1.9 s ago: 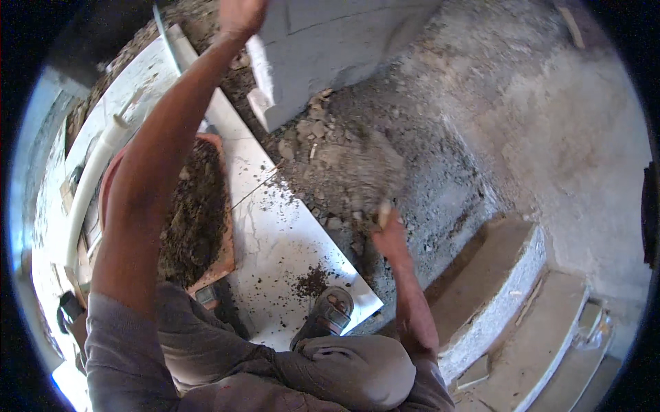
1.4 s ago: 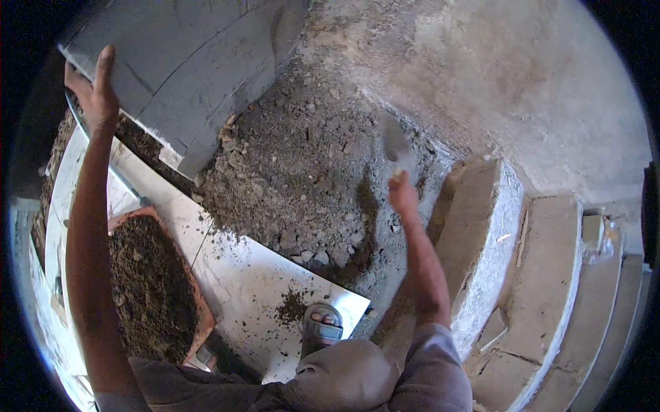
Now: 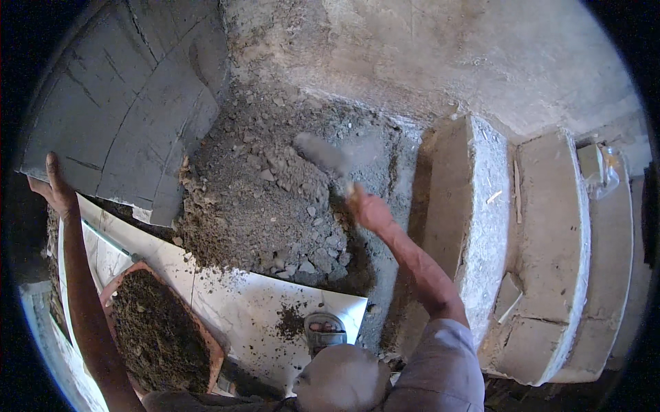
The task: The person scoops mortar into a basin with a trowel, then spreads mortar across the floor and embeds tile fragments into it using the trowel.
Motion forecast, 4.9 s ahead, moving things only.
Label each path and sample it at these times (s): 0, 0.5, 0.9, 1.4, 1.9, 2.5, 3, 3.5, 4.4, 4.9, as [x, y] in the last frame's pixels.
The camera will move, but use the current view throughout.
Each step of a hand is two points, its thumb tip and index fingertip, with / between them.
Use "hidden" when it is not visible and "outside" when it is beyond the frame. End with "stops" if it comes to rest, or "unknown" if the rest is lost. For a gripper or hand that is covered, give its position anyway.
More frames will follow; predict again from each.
trowel with wooden handle: [332, 163] [389, 161] [392, 169] [393, 153] [375, 151] [312, 201] [357, 136] [297, 177] [342, 134] [277, 146]
right hand: [355, 202]/[363, 188] [384, 192]/[398, 180] [381, 201]/[395, 185] [377, 182]/[378, 172] [368, 182]/[371, 169] [327, 228]/[322, 199] [347, 176]/[352, 161] [331, 216]/[321, 189] [352, 162]/[353, 146] [327, 185]/[312, 159]

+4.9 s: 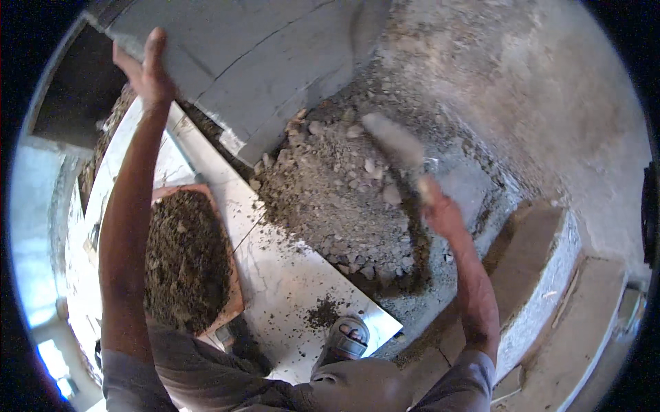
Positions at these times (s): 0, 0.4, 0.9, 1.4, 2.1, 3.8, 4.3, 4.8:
trowel with wooden handle: [400, 147] [400, 175] [339, 212] [453, 204] [385, 257] [425, 233] [472, 226] [399, 249]
right hand: [428, 208]/[427, 177] [406, 203]/[404, 170] [357, 245]/[357, 211] [450, 232]/[457, 216] [386, 282]/[397, 256] [425, 285]/[437, 266] [462, 262]/[472, 248] [417, 291]/[425, 266]

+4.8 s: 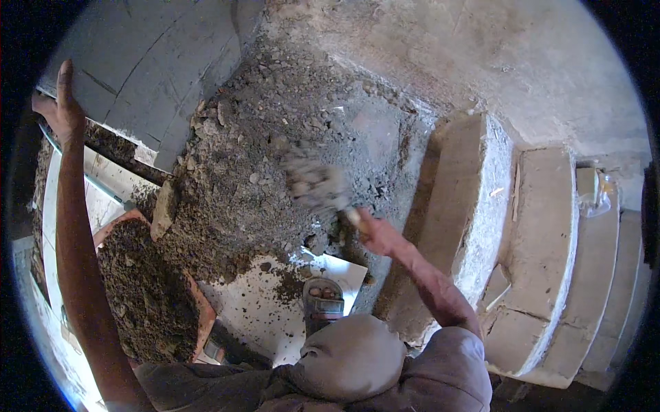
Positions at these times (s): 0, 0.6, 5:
trowel with wooden handle: [333, 198] [365, 189] [363, 201]
right hand: [366, 230]/[364, 205] [372, 198]/[373, 183] [373, 259]/[381, 242]

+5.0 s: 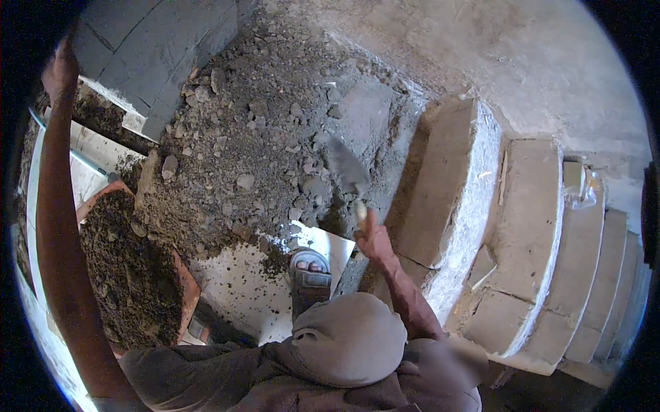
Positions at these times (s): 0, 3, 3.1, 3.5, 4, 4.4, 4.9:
trowel with wooden handle: [351, 173] [309, 168] [351, 132] [347, 147] [315, 151] [270, 103] [334, 118]
right hand: [359, 232]/[368, 215] [325, 213]/[332, 195] [349, 184]/[359, 171] [347, 184]/[346, 183] [321, 198]/[323, 181] [293, 171]/[300, 147] [335, 144]/[340, 133]

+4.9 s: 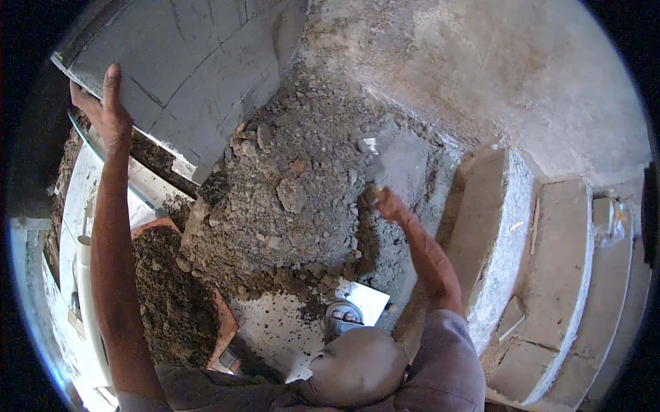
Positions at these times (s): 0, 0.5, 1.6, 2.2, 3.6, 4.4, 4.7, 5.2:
trowel with wooden handle: [375, 175] [318, 184] [396, 147] [397, 161] [438, 173] [418, 171] [401, 149] [398, 154]
left hand: [117, 64]/[82, 70] [124, 59]/[82, 70] [111, 69]/[87, 69] [119, 64]/[93, 63] [118, 62]/[99, 56] [123, 63]/[87, 65] [123, 63]/[93, 57] [118, 64]/[93, 65]
right hand: [376, 201]/[380, 189] [341, 236]/[349, 210] [415, 169]/[418, 167] [416, 187]/[417, 177] [418, 189]/[428, 186] [411, 201]/[418, 203] [409, 183]/[417, 181] [419, 187]/[425, 179]

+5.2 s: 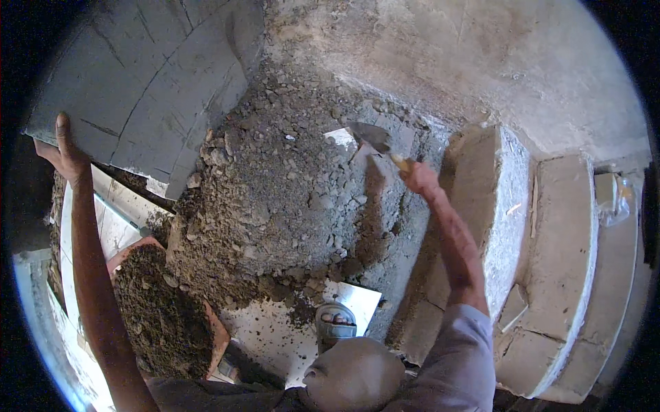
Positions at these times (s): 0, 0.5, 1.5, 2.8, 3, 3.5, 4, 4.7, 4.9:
trowel with wooden handle: [376, 141] [373, 153] [385, 149] [360, 202] [429, 175] [417, 166] [401, 155] [404, 171] [402, 174]
large white marbled tile fragment: [375, 166] [375, 166] [382, 172] [340, 210] [353, 207] stops
rectangular brownish tile fragment: hidden hidden hidden [381, 149] [381, 149] [381, 148] [336, 145] stops
long narrow tile fragment: hidden hidden hidden [379, 174] [379, 174] [379, 174] [392, 192] [379, 195] [379, 195]
right hand: [402, 174]/[408, 166] [377, 190]/[387, 183] [397, 188]/[406, 181] [385, 251]/[394, 238] [428, 213]/[438, 202] [416, 204]/[421, 194] [408, 182]/[411, 178] [407, 190]/[414, 195] [408, 193]/[410, 197]

